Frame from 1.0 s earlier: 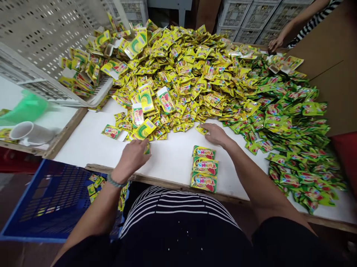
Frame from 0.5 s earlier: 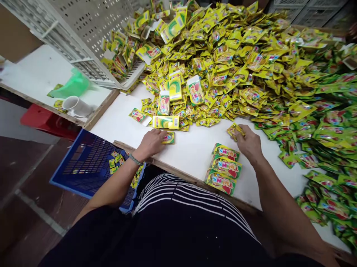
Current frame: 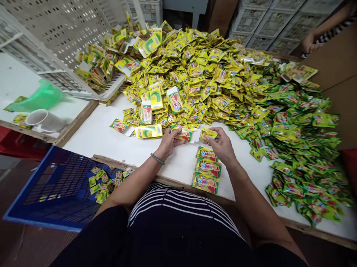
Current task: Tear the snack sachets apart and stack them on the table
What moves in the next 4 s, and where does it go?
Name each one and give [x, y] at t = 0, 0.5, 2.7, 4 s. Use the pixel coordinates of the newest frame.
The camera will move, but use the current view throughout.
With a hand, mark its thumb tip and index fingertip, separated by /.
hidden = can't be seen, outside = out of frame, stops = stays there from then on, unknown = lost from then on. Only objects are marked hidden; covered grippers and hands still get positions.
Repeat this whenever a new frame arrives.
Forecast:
yellow-green snack box: [182, 134] [191, 138] [190, 142] [189, 140]
yellow snack sachet: [208, 135] [208, 132] [199, 132] hidden
left hand: [183, 127]/[177, 129] [188, 140]/[184, 135] [196, 136]/[191, 133] [193, 133]/[190, 130]

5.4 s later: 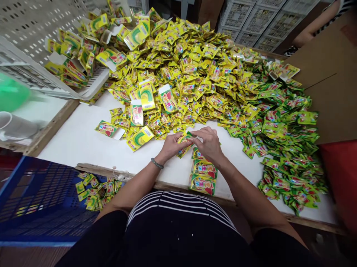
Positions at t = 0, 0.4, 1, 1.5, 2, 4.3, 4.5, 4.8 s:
yellow-green snack box: [140, 138] [140, 138] [140, 138] [140, 138] [140, 138] [166, 132] [178, 129] [181, 125]
green snack sachet: hidden hidden [218, 142] [218, 142] hidden [197, 134] [197, 137] [198, 141]
left hand: [193, 143]/[189, 143] [193, 140]/[186, 130] [189, 136]/[184, 130] [190, 138]/[182, 131] [188, 136]/[184, 131] [172, 143]/[166, 128] [183, 133]/[181, 132] [188, 132]/[184, 123]
right hand: [190, 137]/[188, 135] [193, 135]/[191, 130] [189, 136]/[190, 136] [189, 137]/[188, 134] [193, 137]/[188, 138] [197, 131]/[197, 128] unknown

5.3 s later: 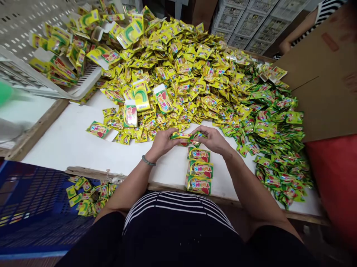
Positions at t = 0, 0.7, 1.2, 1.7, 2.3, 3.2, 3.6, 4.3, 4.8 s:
yellow-green snack box: [179, 137] [180, 140] [180, 139] [181, 138] [180, 145] [179, 143] [178, 136] [178, 144] [177, 143]
green snack sachet: [196, 138] [190, 133] [189, 129] [189, 129] hidden hidden hidden hidden hidden
yellow snack sachet: hidden hidden hidden [226, 119] [193, 136] hidden hidden hidden hidden
left hand: [185, 141]/[179, 135] [187, 143]/[185, 135] [187, 137]/[182, 128] [186, 136]/[183, 127] [187, 143]/[187, 134] [185, 139]/[182, 133] [180, 130]/[176, 121] [182, 136]/[176, 129] [181, 134]/[176, 129]
right hand: [194, 138]/[194, 135] [189, 131]/[190, 132] [227, 109]/[224, 110] [226, 115]/[226, 119] [196, 133]/[190, 134] [186, 133]/[181, 125] [188, 132]/[188, 127] [183, 134]/[183, 135] [184, 132]/[181, 134]

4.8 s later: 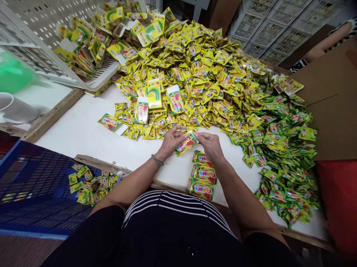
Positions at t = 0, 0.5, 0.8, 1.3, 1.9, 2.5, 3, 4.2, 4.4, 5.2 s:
yellow-green snack box: [186, 144] [186, 146] [212, 146] [199, 190] stops
yellow-green snack box: [176, 99] [176, 99] [176, 99] [176, 99] [176, 99] [176, 99] [176, 99] [176, 99] [183, 105] [184, 145]
green snack sachet: hidden hidden hidden hidden hidden [215, 141] [214, 141] [198, 145] [197, 144] [193, 138]
yellow snack sachet: hidden hidden hidden hidden hidden hidden [219, 141] [207, 143] [206, 141] [197, 133]
left hand: [191, 135]/[186, 130] [194, 137]/[189, 130] [202, 141]/[198, 132] [203, 152]/[201, 143] [177, 128]/[166, 117] [181, 130]/[178, 121] [185, 134]/[184, 132] [183, 103]/[173, 92] [187, 108]/[177, 100] [193, 142]/[189, 136]
right hand: [193, 134]/[190, 135] [192, 139]/[191, 136] [221, 145]/[221, 137] [210, 192]/[211, 190] [236, 121]/[243, 119] unknown

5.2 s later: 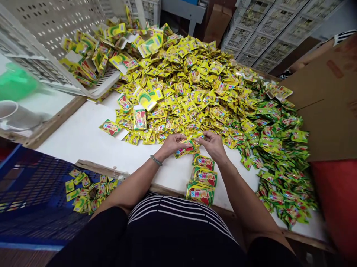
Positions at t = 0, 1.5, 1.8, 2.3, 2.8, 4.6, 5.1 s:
yellow-green snack box: [184, 149] [185, 145] [186, 147] [185, 149] [199, 154] hidden hidden
stack of snack boxes: [200, 194] [200, 194] [200, 194] [200, 194] [200, 194] [140, 155] hidden
stack of snack boxes: [204, 177] [204, 177] [204, 177] [204, 177] [204, 177] hidden [99, 212]
left hand: [193, 146]/[189, 140] [190, 140]/[185, 131] [192, 142]/[185, 134] [191, 140]/[187, 135] [206, 146]/[200, 138] [131, 166]/[122, 147] [52, 220]/[50, 219]
right hand: [195, 139]/[199, 137] [192, 139]/[191, 135] [191, 139]/[191, 139] [193, 145]/[189, 143] [214, 146]/[207, 145] unknown

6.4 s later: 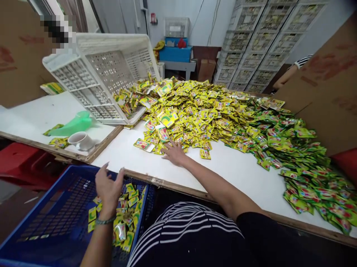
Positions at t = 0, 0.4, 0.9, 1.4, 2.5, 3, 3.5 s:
yellow-green snack box: [142, 144] [150, 147] [149, 155] hidden [216, 156] [208, 156] [212, 158]
green snack sachet: hidden hidden hidden hidden [225, 151] [218, 152] [222, 154]
yellow snack sachet: hidden hidden hidden [231, 161] [231, 161] [226, 162] [230, 150]
left hand: [123, 168]/[108, 162] [153, 153]/[149, 140] [157, 161]/[153, 149] unknown
right hand: [163, 156]/[161, 151] [191, 158]/[188, 155] [208, 153]/[208, 149] [247, 147]/[243, 146] [225, 149]/[224, 149] [220, 159]/[224, 158] [227, 149]/[225, 150]

